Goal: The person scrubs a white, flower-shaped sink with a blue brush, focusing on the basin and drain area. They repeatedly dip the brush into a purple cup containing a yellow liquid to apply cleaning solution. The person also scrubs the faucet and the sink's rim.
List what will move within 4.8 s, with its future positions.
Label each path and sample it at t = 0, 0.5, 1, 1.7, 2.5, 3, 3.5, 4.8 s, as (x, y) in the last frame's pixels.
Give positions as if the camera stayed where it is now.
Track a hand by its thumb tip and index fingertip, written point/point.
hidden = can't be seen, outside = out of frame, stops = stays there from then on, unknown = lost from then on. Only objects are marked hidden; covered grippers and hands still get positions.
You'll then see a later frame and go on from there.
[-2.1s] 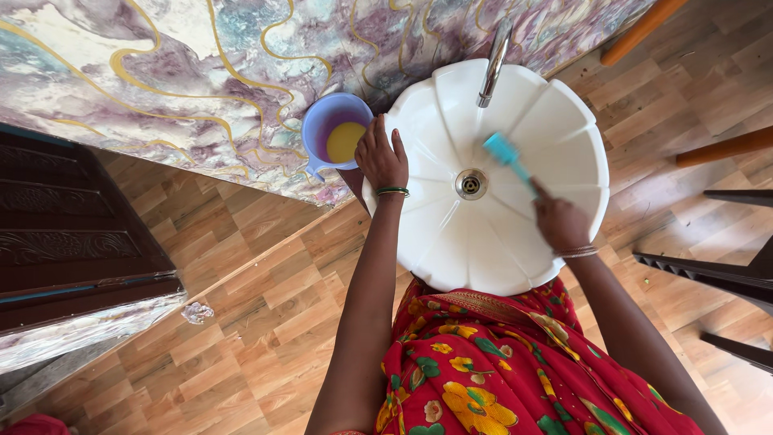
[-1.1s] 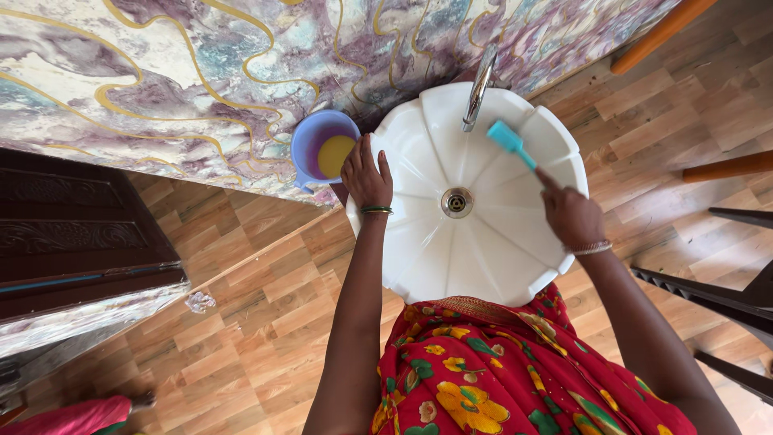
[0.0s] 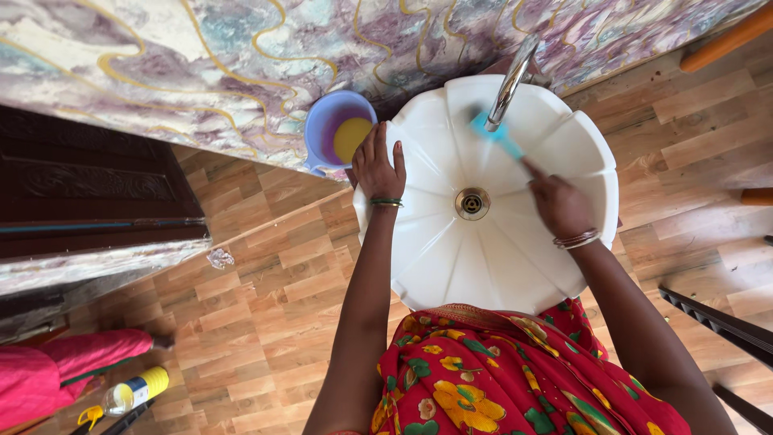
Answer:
blue scrub brush: (510, 145) (491, 162) (490, 161) (504, 143) (470, 205) (473, 206) (474, 198) (496, 259)
left hand: (397, 143)/(382, 123) (393, 143)/(382, 124) (391, 139)/(381, 121) (384, 137)/(380, 122) (387, 121)/(391, 115) (388, 112)/(396, 121) (384, 112)/(392, 120) (407, 135)/(394, 107)
right hand: (531, 186)/(524, 158) (522, 193)/(511, 169) (518, 194)/(509, 171) (528, 183)/(524, 156) (500, 224)/(486, 202) (503, 228)/(486, 202) (507, 223)/(492, 197) (514, 290)/(513, 264)

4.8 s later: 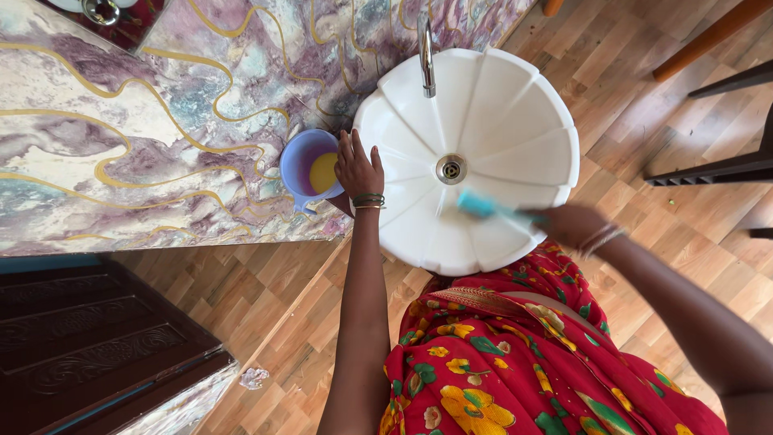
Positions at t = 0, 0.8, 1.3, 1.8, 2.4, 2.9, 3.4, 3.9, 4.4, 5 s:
blue scrub brush: (501, 211) (522, 200) (515, 203) (524, 201) (497, 210) (534, 148) (470, 161) (443, 152) (429, 162) (437, 137)
left hand: (373, 147)/(352, 128) (375, 149)/(361, 134) (373, 151)/(358, 134) (373, 149)/(358, 134) (373, 147)/(361, 133) (370, 150)/(362, 138) (373, 150)/(366, 138) (370, 143)/(358, 128) stops
right hand: (531, 228)/(518, 208) (553, 218)/(536, 202) (540, 226)/(528, 207) (548, 224)/(536, 209) (527, 230)/(512, 209) (552, 189)/(554, 154) (501, 181)/(487, 156) (475, 170)/(457, 149) (466, 178)/(448, 158) (474, 160)/(462, 135)

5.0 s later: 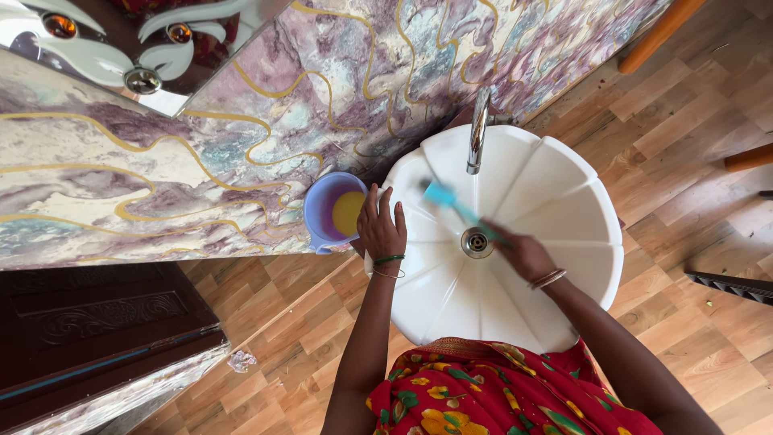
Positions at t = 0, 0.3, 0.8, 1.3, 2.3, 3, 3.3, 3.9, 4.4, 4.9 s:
blue scrub brush: (464, 211) (491, 191) (488, 196) (482, 198) (459, 229) (457, 226) (493, 191) (454, 225) stops
right hand: (496, 244)/(489, 217) (504, 231)/(504, 204) (503, 233)/(503, 208) (501, 234)/(501, 209) (488, 254)/(477, 227) (488, 250)/(480, 227) (504, 227)/(505, 202) (487, 249)/(479, 223) (489, 244)/(483, 219) (487, 250)/(482, 224)

